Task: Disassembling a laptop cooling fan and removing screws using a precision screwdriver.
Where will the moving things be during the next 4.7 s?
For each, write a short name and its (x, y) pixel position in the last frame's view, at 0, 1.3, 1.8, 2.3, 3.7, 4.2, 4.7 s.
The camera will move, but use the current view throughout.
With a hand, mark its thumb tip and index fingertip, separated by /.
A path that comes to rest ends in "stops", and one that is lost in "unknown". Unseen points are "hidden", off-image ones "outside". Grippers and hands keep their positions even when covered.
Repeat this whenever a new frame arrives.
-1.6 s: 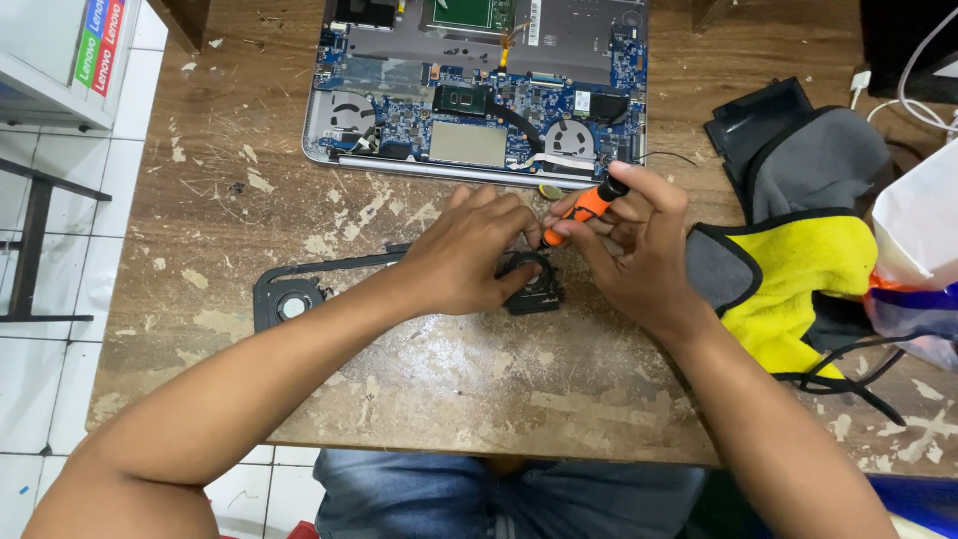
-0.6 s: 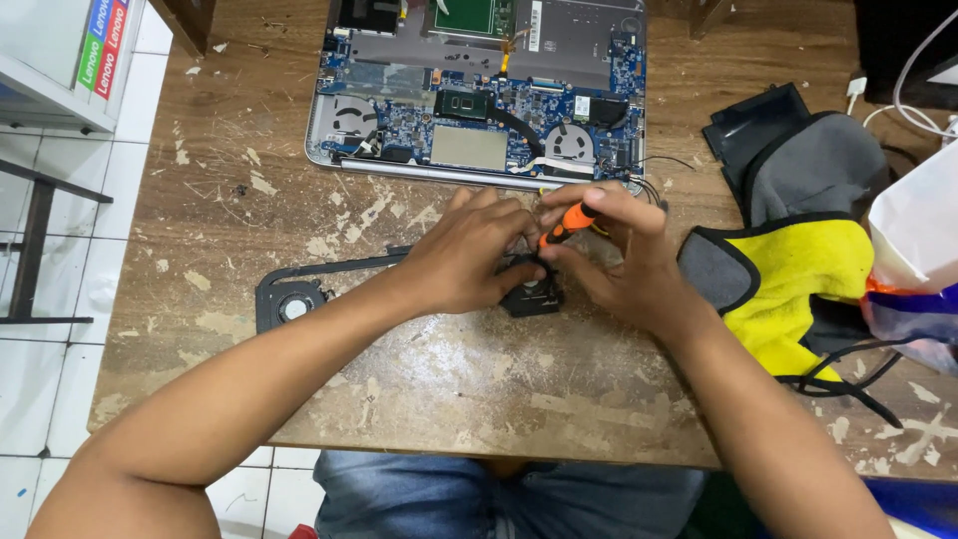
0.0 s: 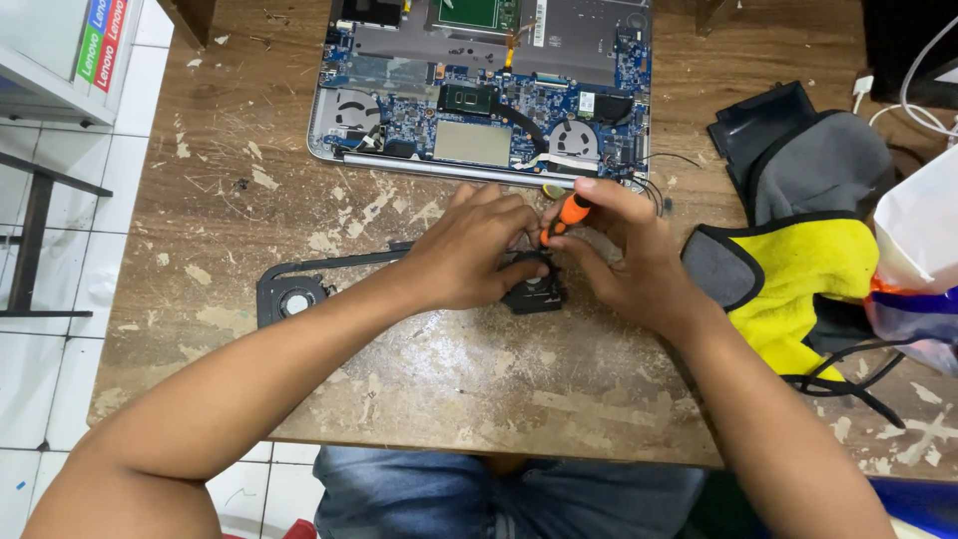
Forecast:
orange and black precision screwdriver: (570, 214) (590, 197) (575, 209) (557, 233) (559, 234) (563, 228) (569, 219)
right hand: (557, 243)/(581, 177) (577, 225)/(627, 146) (565, 238)/(604, 165) (550, 258)/(563, 215) (551, 253)/(566, 204) (555, 250)/(569, 188) (559, 240)/(584, 173)

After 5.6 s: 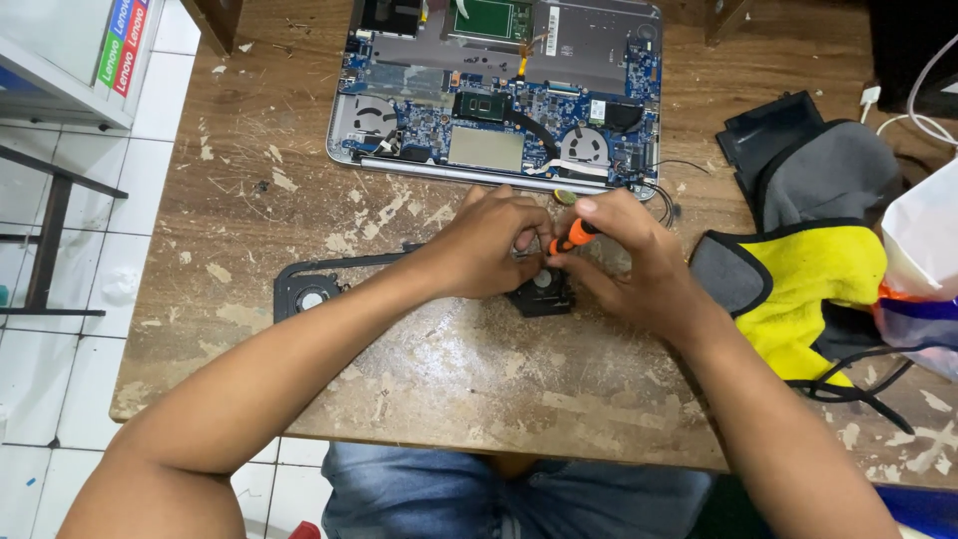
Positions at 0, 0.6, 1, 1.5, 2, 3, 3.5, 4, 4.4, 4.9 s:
orange and black precision screwdriver: (576, 235) (580, 230) (585, 226) (577, 239) (578, 239) (582, 229) (588, 224) (606, 213) (631, 192) (655, 181)
left hand: (530, 268)/(537, 259) (534, 267)/(536, 259) (532, 264)/(536, 260) (534, 262)/(537, 261) (534, 265)/(532, 258) (534, 263)/(534, 257) (545, 263)/(539, 255) (553, 257)/(545, 252) (541, 214)/(545, 208) (572, 289)/(578, 211)
right hand: (559, 256)/(579, 193) (566, 250)/(584, 191) (575, 247)/(601, 185) (562, 257)/(580, 214) (570, 255)/(578, 203) (570, 252)/(589, 189) (572, 245)/(600, 181) (588, 235)/(635, 168) (607, 210)/(674, 141) (624, 198)/(712, 129)

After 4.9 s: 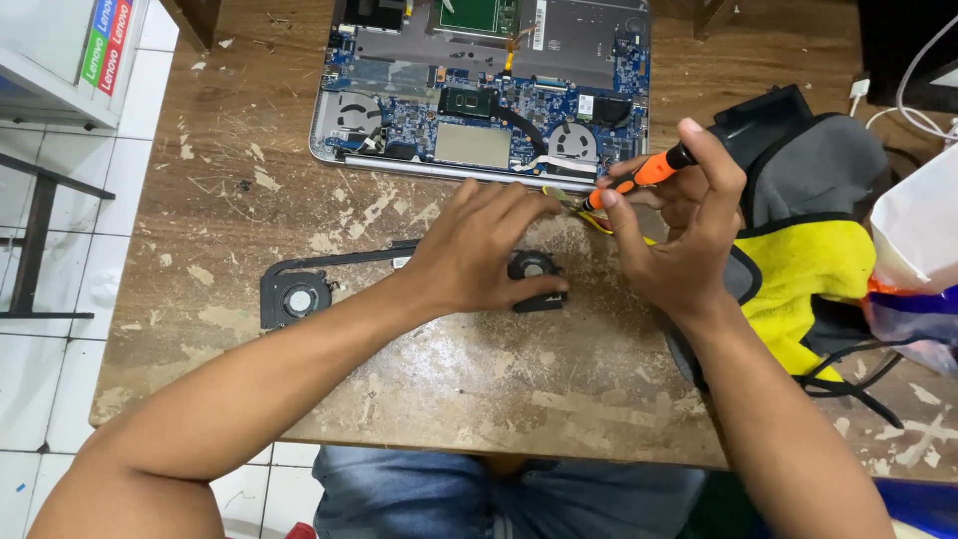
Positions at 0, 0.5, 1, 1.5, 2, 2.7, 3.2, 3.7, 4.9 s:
orange and black precision screwdriver: (641, 177) (629, 190) (594, 217) (580, 226) (578, 236) (576, 234) (577, 238) (566, 240) (587, 228)
left hand: (560, 287)/(565, 208) (549, 318)/(545, 254) (532, 295)/(536, 252) (533, 299)/(536, 253) (541, 298)/(536, 259) stops
right hand: (610, 195)/(697, 123) (605, 207)/(688, 131) (575, 238)/(633, 157) (547, 247)/(590, 173) (547, 254)/(595, 192) (549, 261)/(584, 197) (544, 258)/(590, 197) (545, 263)/(567, 202) (556, 251)/(605, 181)

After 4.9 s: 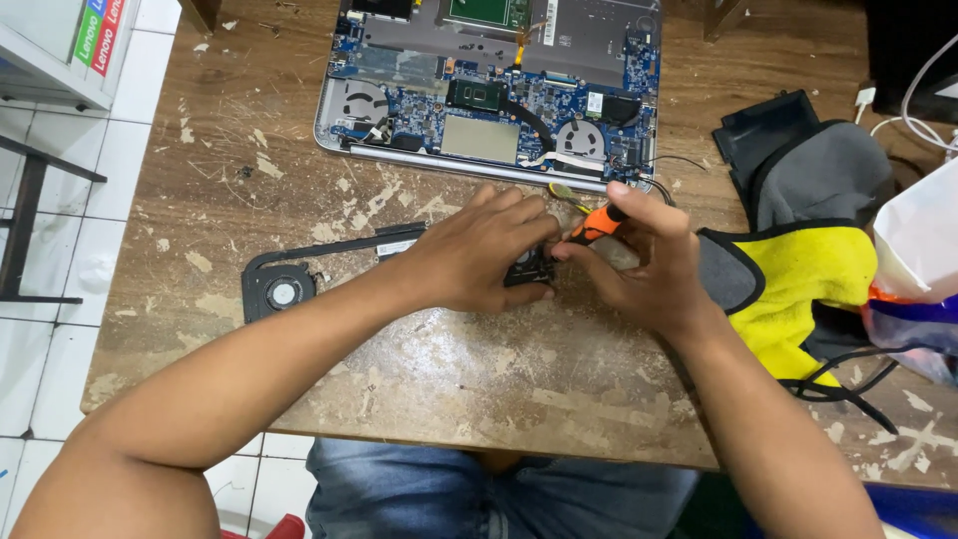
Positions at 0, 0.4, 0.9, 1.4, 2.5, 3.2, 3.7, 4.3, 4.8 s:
orange and black precision screwdriver: (594, 226) (588, 228) (592, 224) (590, 230) (585, 232) (581, 234) (573, 238) (573, 229) (576, 223)
right hand: (562, 247)/(616, 178) (556, 253)/(605, 186) (558, 251)/(608, 186) (561, 253)/(609, 193) (559, 253)/(600, 194) (563, 258)/(594, 194) (559, 258)/(571, 202) (560, 260)/(580, 184) (560, 253)/(585, 175)

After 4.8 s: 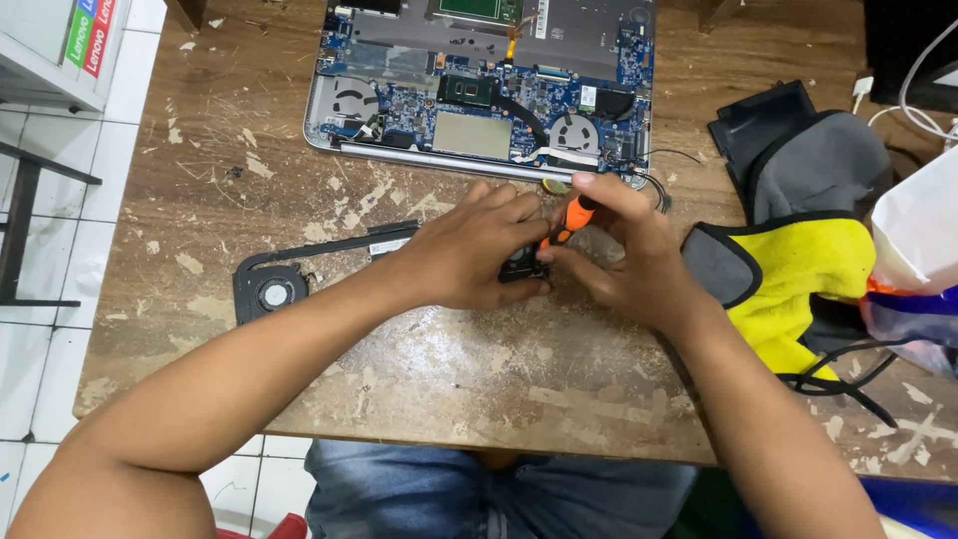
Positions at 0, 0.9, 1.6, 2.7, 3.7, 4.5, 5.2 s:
right hand: (555, 250)/(579, 171) (553, 259)/(572, 182) (564, 252)/(582, 177) (556, 259)/(566, 190) (555, 250)/(585, 174) (557, 247)/(584, 181) (557, 248)/(584, 185)

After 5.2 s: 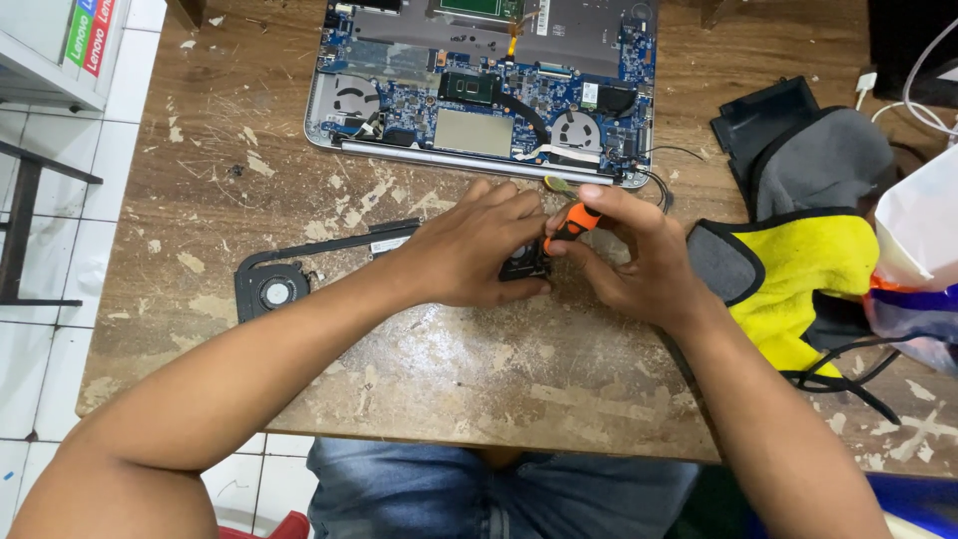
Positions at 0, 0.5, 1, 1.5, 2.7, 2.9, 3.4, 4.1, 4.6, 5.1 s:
orange and black precision screwdriver: (573, 225) (589, 218) (596, 212) (603, 206) (616, 154) (663, 141) (690, 155) (677, 158) stops
yellow toothbrush: (558, 186) (558, 186) (558, 186) (558, 186) (558, 186) (558, 186) (558, 186) (639, 214) (626, 198) (625, 199)
left hand: (538, 289)/(541, 245) (538, 270)/(541, 248) (536, 266)/(539, 254) (536, 223)/(539, 213) (534, 233)/(532, 222) (536, 236)/(534, 226) (538, 238)/(534, 230) (536, 236)/(535, 229) (559, 269)/(582, 222) (560, 269)/(577, 212)
right hand: (559, 245)/(586, 181) (562, 241)/(605, 170) (570, 235)/(620, 161) (576, 227)/(629, 147) (619, 174)/(601, 124) (661, 160)/(663, 100) (684, 178)/(696, 125) (601, 216)/(604, 197) stops

